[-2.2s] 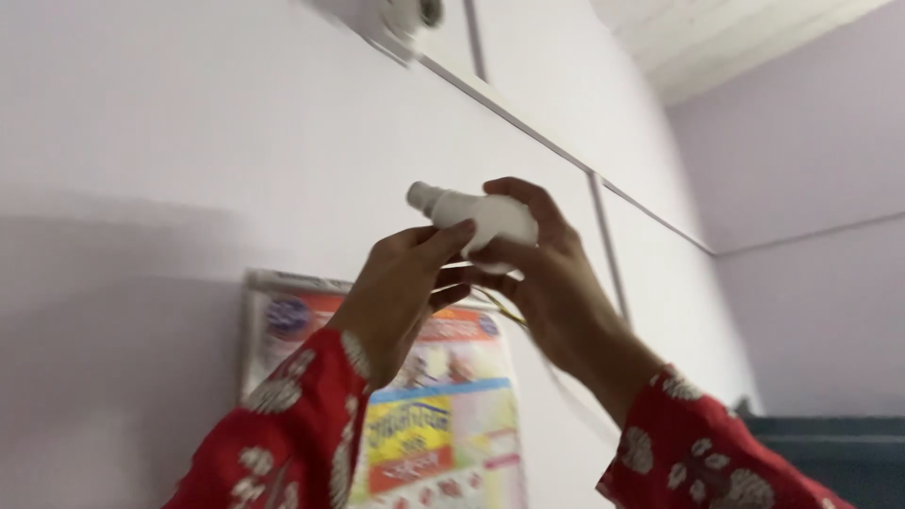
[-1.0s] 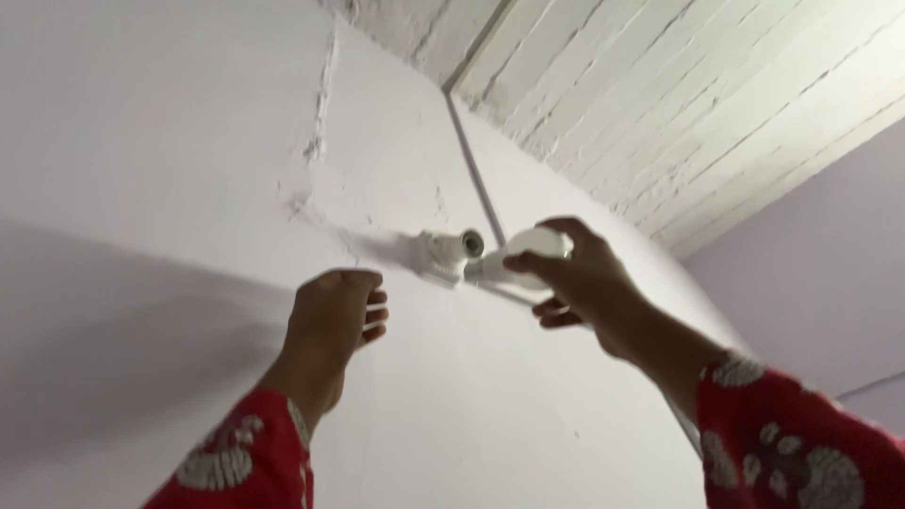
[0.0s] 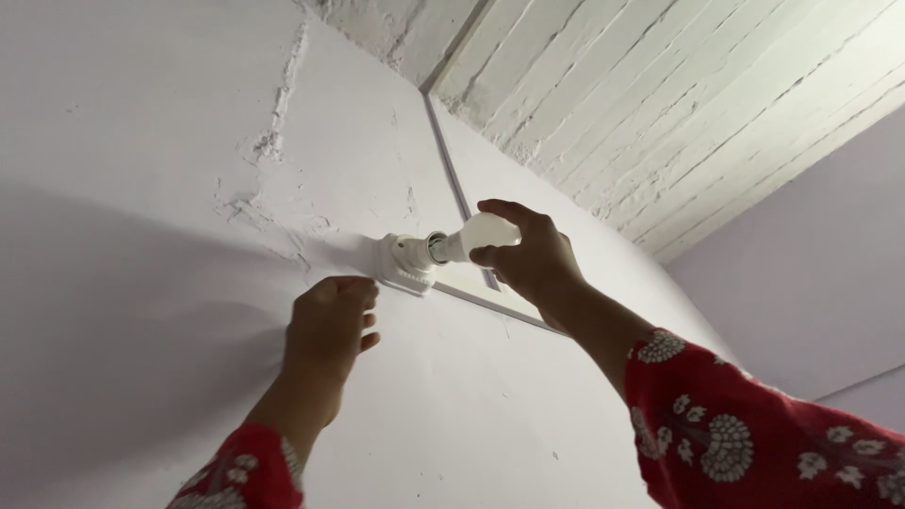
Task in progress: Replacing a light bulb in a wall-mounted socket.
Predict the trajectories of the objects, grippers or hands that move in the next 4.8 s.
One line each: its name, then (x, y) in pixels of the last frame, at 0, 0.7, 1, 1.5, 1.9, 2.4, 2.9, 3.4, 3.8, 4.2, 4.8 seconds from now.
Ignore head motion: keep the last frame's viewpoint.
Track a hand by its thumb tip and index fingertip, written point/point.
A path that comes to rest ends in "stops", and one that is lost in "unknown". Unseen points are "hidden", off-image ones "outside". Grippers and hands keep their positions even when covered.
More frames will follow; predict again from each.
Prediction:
left hand: (372, 287)/(378, 295) (332, 287)/(338, 300) (333, 296)/(337, 306) (351, 277)/(365, 266) (361, 291)/(366, 279) (369, 303)/(367, 287) (363, 295)/(359, 287) (365, 311)/(365, 299) (368, 314)/(368, 302) (370, 313)/(374, 302) (379, 327)/(376, 315)
right hand: (473, 260)/(480, 207) (466, 257)/(493, 201) (461, 259)/(497, 213) (461, 265)/(487, 209) (463, 268)/(496, 213) (475, 263)/(498, 204) (464, 257)/(491, 229) (459, 245)/(500, 248) (466, 259)/(486, 250) (464, 265)/(485, 221) (467, 277)/(489, 227)

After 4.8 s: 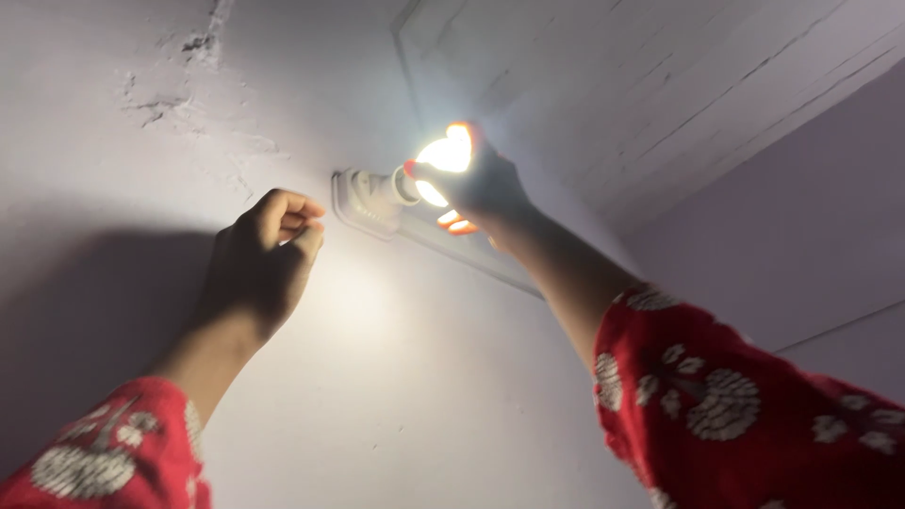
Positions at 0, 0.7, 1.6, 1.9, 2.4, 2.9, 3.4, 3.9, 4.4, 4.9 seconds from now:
white LED light bulb: (443, 165) (436, 171) (435, 179) (442, 172) (442, 181) (436, 176) (426, 166) (445, 188) (443, 182) (440, 183)
left hand: (319, 225)/(318, 214) (336, 233)/(324, 170) (336, 245)/(324, 205) (336, 249)/(332, 223) (334, 245)/(341, 243) (326, 243)/(342, 220) (330, 168)/(346, 165) (340, 234)/(343, 230) (334, 231)/(342, 227) (323, 225)/(336, 223)
right hand: (421, 184)/(453, 135) (438, 203)/(439, 133) (417, 208)/(441, 141) (405, 183)/(452, 142) (417, 209)/(458, 135) (420, 202)/(441, 138) (417, 209)/(442, 139) (434, 201)/(459, 152) (434, 185)/(458, 147) (427, 195)/(464, 145)

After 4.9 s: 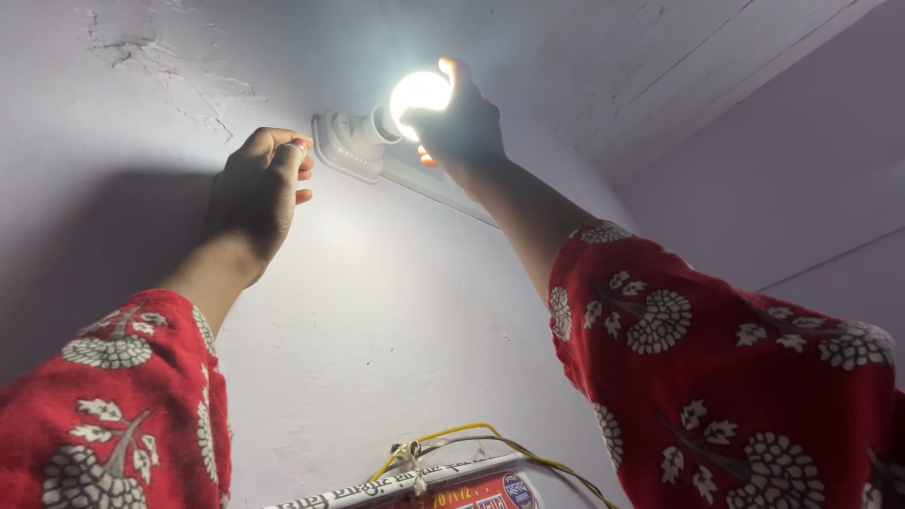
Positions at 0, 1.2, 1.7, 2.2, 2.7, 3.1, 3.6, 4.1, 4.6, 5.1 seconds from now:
left hand: (293, 144)/(308, 146) (303, 149)/(317, 156) (301, 145)/(321, 154) (303, 142)/(326, 157) (302, 140)/(328, 161) (296, 133)/(322, 156) (296, 129)/(325, 153) (294, 132)/(324, 154) (292, 133)/(324, 153) (290, 138)/(326, 163)
right hand: (404, 116)/(443, 61) (410, 126)/(453, 54) (424, 124)/(439, 64) (412, 89)/(439, 66) (408, 100)/(441, 60) (406, 104)/(444, 52) (393, 102)/(441, 65) (400, 122)/(422, 58) (412, 75)/(444, 82) (399, 109)/(424, 58)

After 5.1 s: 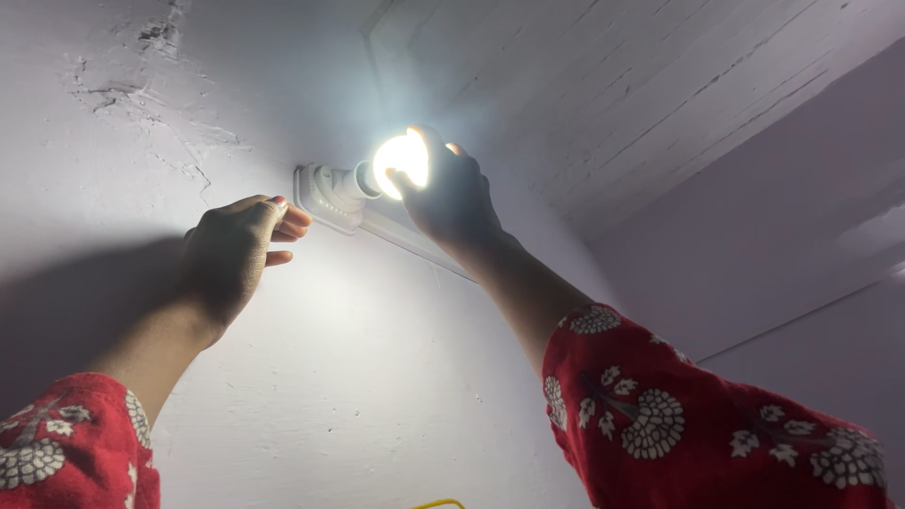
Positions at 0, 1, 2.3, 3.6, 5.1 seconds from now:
white LED light bulb: (402, 164) (404, 160) (399, 159) (393, 191) (371, 162)
left hand: (273, 200)/(308, 226) (274, 196)/(308, 223) (266, 194)/(298, 220) (390, 221)/(382, 150) (209, 219)/(220, 156)
right hand: (388, 176)/(415, 129) (380, 173)/(419, 130) (391, 180)/(419, 121) (410, 196)/(406, 170) (341, 174)/(388, 139)

